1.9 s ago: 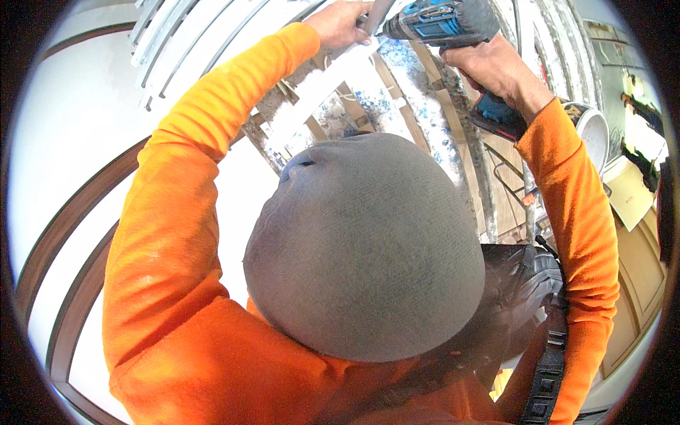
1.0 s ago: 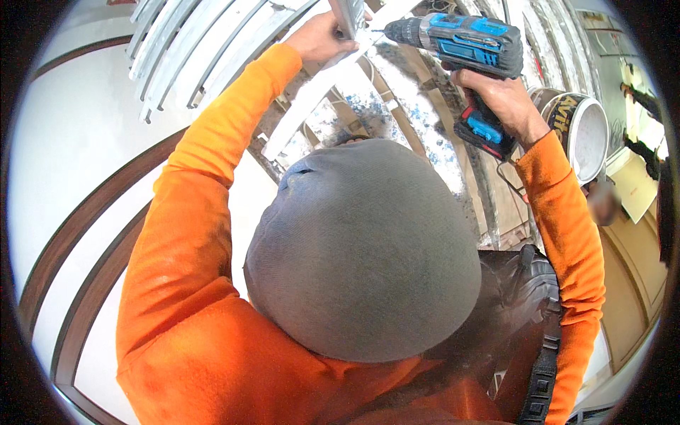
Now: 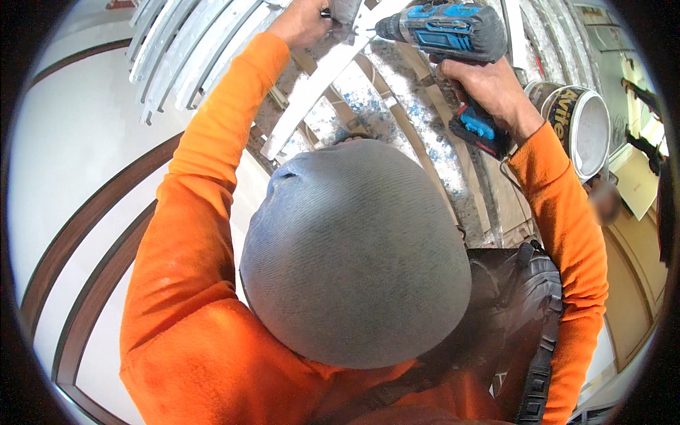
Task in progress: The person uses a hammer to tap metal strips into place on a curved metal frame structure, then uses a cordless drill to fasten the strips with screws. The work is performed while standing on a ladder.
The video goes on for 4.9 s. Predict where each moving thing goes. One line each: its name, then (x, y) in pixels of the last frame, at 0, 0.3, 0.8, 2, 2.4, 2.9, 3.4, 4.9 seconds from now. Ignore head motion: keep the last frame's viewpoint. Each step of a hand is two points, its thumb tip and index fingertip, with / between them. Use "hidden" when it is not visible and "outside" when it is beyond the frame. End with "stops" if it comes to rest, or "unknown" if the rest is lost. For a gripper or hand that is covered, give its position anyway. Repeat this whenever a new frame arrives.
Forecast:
blue and black cordless drill: (457, 45) (444, 34) (437, 19) (430, 18) (425, 15) (417, 12) (421, 14) (431, 20)
left hand: (328, 22)/(342, 17) (330, 26)/(343, 22) (336, 25)/(345, 20) (341, 26)/(344, 20) (343, 28)/(346, 22) (347, 27)/(345, 20) (347, 30)/(345, 22) (341, 29)/(347, 24)
right hand: (441, 67)/(442, 65) (429, 58)/(438, 59) (412, 43)/(429, 51) (429, 40)/(435, 30) (431, 39)/(438, 33) (426, 34)/(440, 36) (429, 36)/(424, 27) (421, 36)/(416, 16)

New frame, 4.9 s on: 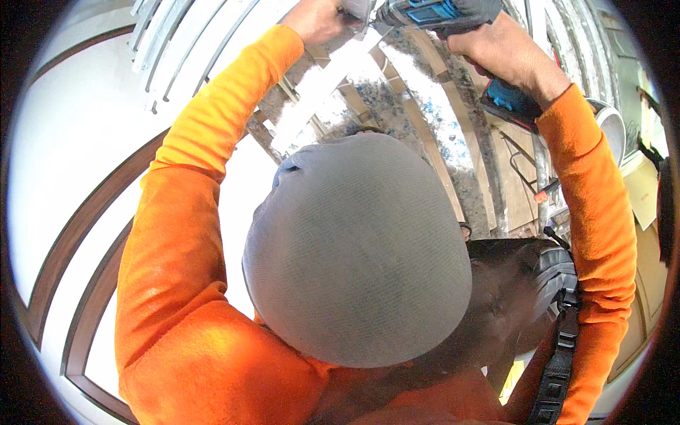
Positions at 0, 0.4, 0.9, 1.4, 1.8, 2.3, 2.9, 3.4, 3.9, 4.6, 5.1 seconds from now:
blue and black cordless drill: (455, 19) (434, 7) (424, 8) (415, 12) (413, 14) (405, 17) (408, 13) (412, 18) (415, 13) (417, 15) (411, 19)
short grey metal channel piece: (358, 8) (354, 9) (353, 11) (348, 15) stops
left hand: (355, 19)/(361, 14) (366, 22)/(361, 12) (365, 26)/(358, 16) (362, 28)/(356, 18) (360, 29)/(352, 17) (360, 28)/(355, 16) (363, 26)/(357, 16) (358, 29)/(355, 14) (362, 30)/(354, 22) (359, 30)/(349, 23) (362, 28)/(354, 14)
right hand: (442, 37)/(438, 13) (438, 29)/(436, 18) (432, 17)/(422, 9) (446, 25)/(449, 32) (443, 22)/(449, 26) (449, 24)/(451, 25) (447, 25)/(445, 22) (449, 34)/(449, 36) (443, 25)/(446, 24) (447, 26)/(454, 30) (446, 33)/(452, 35)

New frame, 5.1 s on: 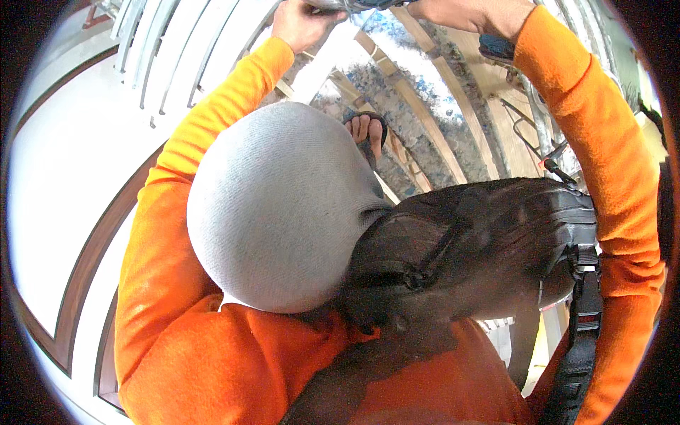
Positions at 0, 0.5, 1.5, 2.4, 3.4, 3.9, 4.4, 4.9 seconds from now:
blue and black cordless drill: (389, 4) (400, 2) outside outside (459, 12) (519, 52) (584, 175) (600, 194)
short grey metal channel piece: (327, 4) outside outside outside outside outside outside outside
left hand: (344, 16)/(333, 3) (341, 18)/(330, 8) (344, 14)/(336, 2) (339, 14)/(329, 1) (331, 14)/outside (341, 11)/outside outside outside
right hand: (426, 14)/(433, 14) (434, 14)/(438, 18) (437, 21)/(439, 23) (421, 11)/(440, 18) (446, 33)/(447, 27) (506, 69)/(494, 58) (564, 187)/(561, 182) (579, 201)/(579, 179)

